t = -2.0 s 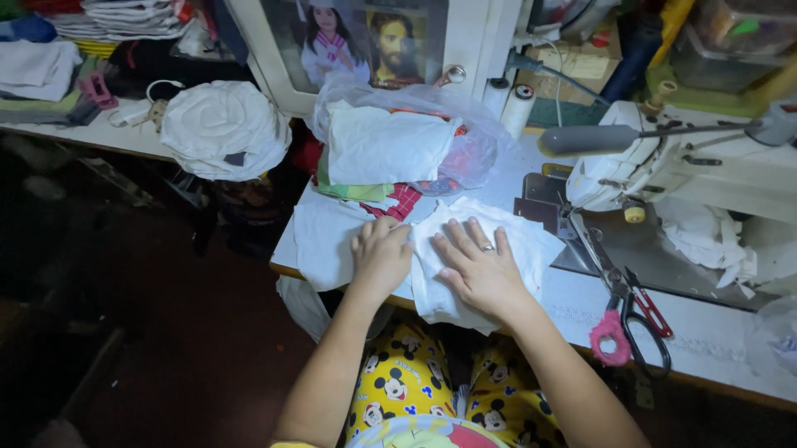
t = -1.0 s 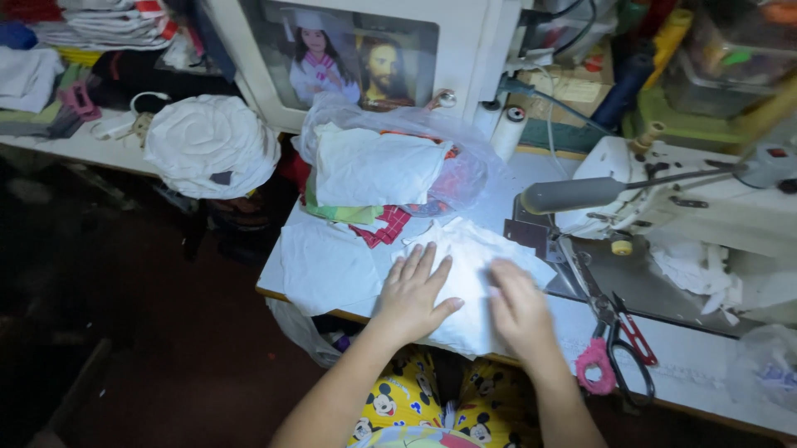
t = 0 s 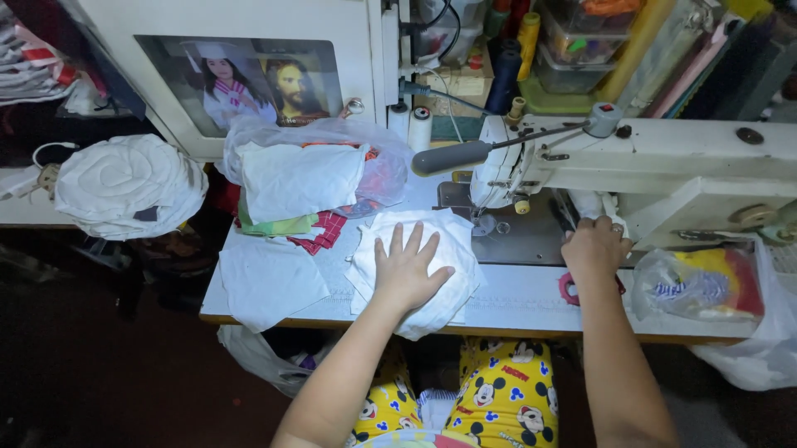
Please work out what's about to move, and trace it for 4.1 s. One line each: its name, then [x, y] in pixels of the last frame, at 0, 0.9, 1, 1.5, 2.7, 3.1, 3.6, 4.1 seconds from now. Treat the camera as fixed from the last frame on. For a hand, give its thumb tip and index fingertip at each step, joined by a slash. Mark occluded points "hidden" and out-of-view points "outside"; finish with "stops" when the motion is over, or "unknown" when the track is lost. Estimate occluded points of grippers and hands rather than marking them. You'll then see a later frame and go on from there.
stack of white fabric pieces: [413, 268] [418, 267] [417, 265] [422, 268] [436, 260] stops
left hand: [451, 268]/[436, 238] [472, 260]/[469, 236] [472, 262]/[469, 237] [474, 267]/[481, 242] [493, 271]/[483, 252] [496, 282]/[492, 269] [474, 245]/[475, 247] [467, 241]/[468, 244]
right hand: [563, 232]/[582, 228] [512, 229]/[512, 233] [520, 229]/[521, 232] [491, 249]/[482, 245] [510, 266]/[506, 260] [515, 273]/[511, 269] [502, 280]/[502, 264] [495, 269]/[491, 255]

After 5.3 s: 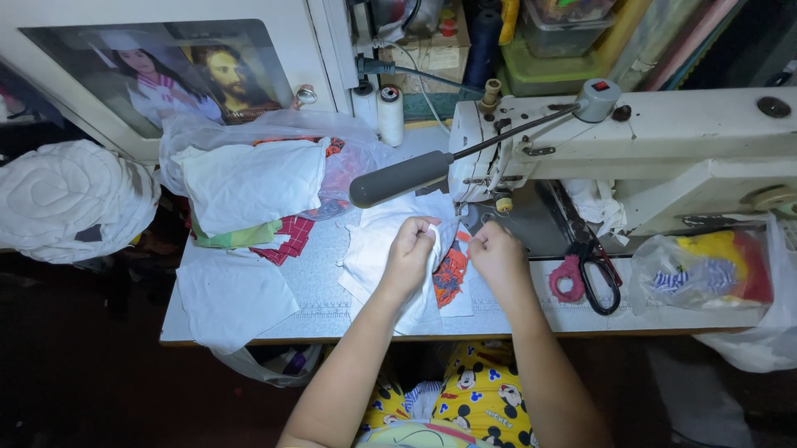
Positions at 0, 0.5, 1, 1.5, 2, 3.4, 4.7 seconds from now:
stack of white fabric pieces: [401, 261] [400, 261] [398, 262] [398, 262] [398, 262] [405, 263] [415, 249]
left hand: [431, 232]/[433, 234] [430, 233]/[433, 235] [434, 236]/[437, 236] [439, 237]/[442, 236] [440, 238]/[443, 237] [458, 260]/[457, 234] [462, 234]/[449, 199]
right hand: [475, 245]/[476, 248] [458, 255]/[451, 257] [467, 254]/[458, 243] [470, 271]/[465, 260] [470, 260]/[460, 247] [466, 270]/[460, 256] [473, 233]/[471, 212]

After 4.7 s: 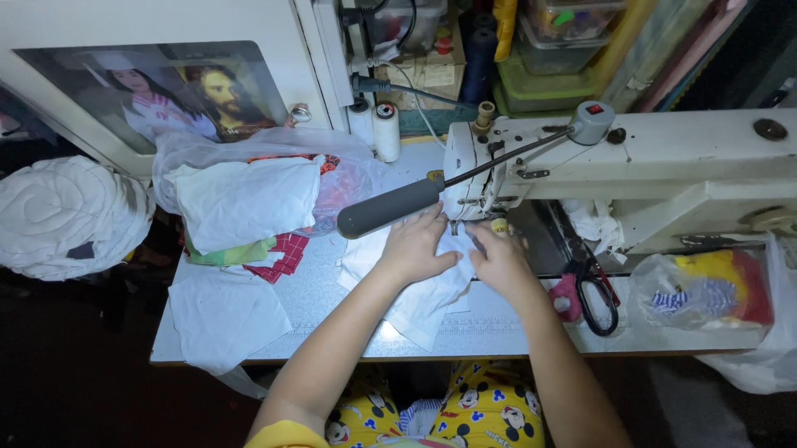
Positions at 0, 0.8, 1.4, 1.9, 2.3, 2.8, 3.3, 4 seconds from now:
stack of white fabric pieces: [411, 269] [403, 279] [400, 278] [399, 279] [397, 278] [401, 280] [403, 279] [409, 264]
left hand: [459, 256]/[446, 219] [447, 278]/[450, 259] [448, 275]/[451, 247] [445, 274]/[447, 249] [450, 274]/[452, 235] [452, 276]/[452, 230] [457, 274]/[450, 234] [451, 233]/[444, 209]
right hand: [471, 253]/[469, 230] [469, 249]/[460, 234] [470, 252]/[462, 242] [473, 254]/[463, 246] [472, 252]/[460, 243] [483, 251]/[472, 233] [466, 273]/[459, 262] [472, 252]/[467, 233]

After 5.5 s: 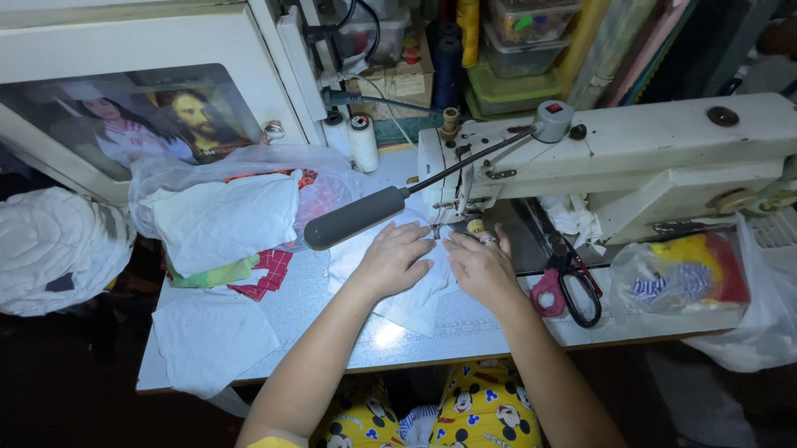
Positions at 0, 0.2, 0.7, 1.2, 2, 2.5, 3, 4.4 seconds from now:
stack of white fabric pieces: [392, 261] [391, 260] [389, 261] [401, 250] [416, 257] [406, 263] [398, 262] [395, 248]
left hand: [431, 263]/[434, 245] [429, 264]/[433, 248] [423, 263]/[433, 247] [422, 261]/[431, 248] [429, 262]/[433, 251] [426, 266]/[435, 251] [426, 272]/[436, 256] [435, 268]/[432, 272]
right hand: [454, 258]/[445, 245] [454, 259]/[446, 246] [451, 265]/[447, 243] outside outside/[796, 175] outside/[796, 157] outside [449, 281]/[442, 277]

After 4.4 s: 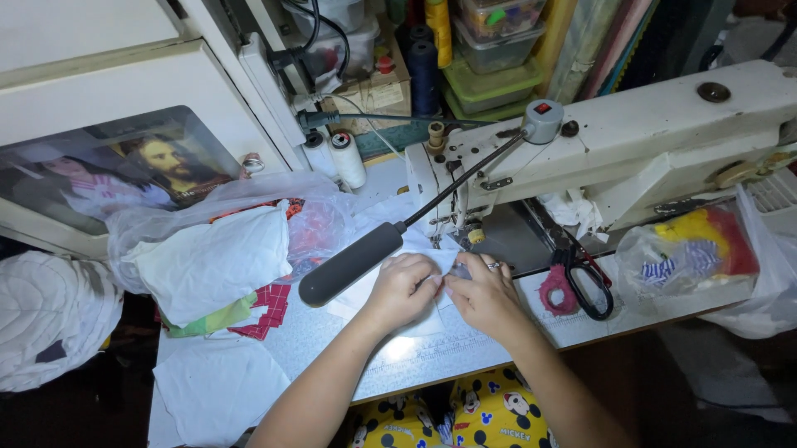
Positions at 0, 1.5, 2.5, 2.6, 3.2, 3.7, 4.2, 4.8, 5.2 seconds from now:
left hand: [440, 281]/[437, 285] [448, 283]/[433, 254] [433, 269]/[429, 245] [432, 269]/[428, 245] [435, 307]/[433, 304] [428, 294]/[430, 297] [437, 290]/[442, 281] [439, 290]/[440, 276] [437, 288]/[440, 272]
right hand: [456, 290]/[448, 287] [456, 284]/[445, 261] [459, 278]/[446, 252] [460, 277]/[445, 251] [465, 305]/[451, 291] [455, 299]/[442, 277] [458, 309]/[446, 300] [465, 298]/[446, 285] [465, 297]/[446, 281]

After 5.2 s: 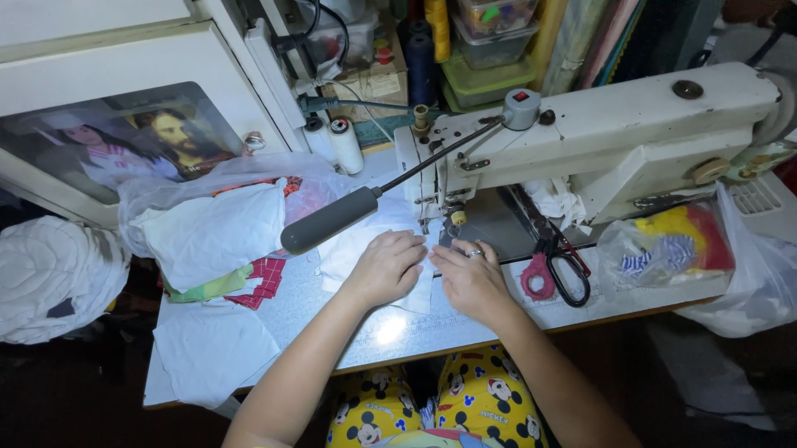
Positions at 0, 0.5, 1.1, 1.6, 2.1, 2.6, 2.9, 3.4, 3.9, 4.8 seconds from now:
left hand: [422, 265]/[426, 252] [423, 258]/[424, 243] [425, 294]/[423, 271] [409, 247]/[414, 251] [414, 249]/[417, 260] [421, 271]/[420, 263] [419, 269]/[425, 252] [423, 270]/[425, 251] [422, 270]/[426, 251] [427, 253]/[422, 232]
right hand: [448, 276]/[431, 261] [451, 262]/[434, 248] [447, 276]/[439, 252] [437, 268]/[431, 267] [446, 270]/[431, 269] [447, 274]/[433, 267] [448, 276]/[433, 266] [452, 271]/[436, 263] [451, 272]/[437, 265] [458, 251]/[440, 239]

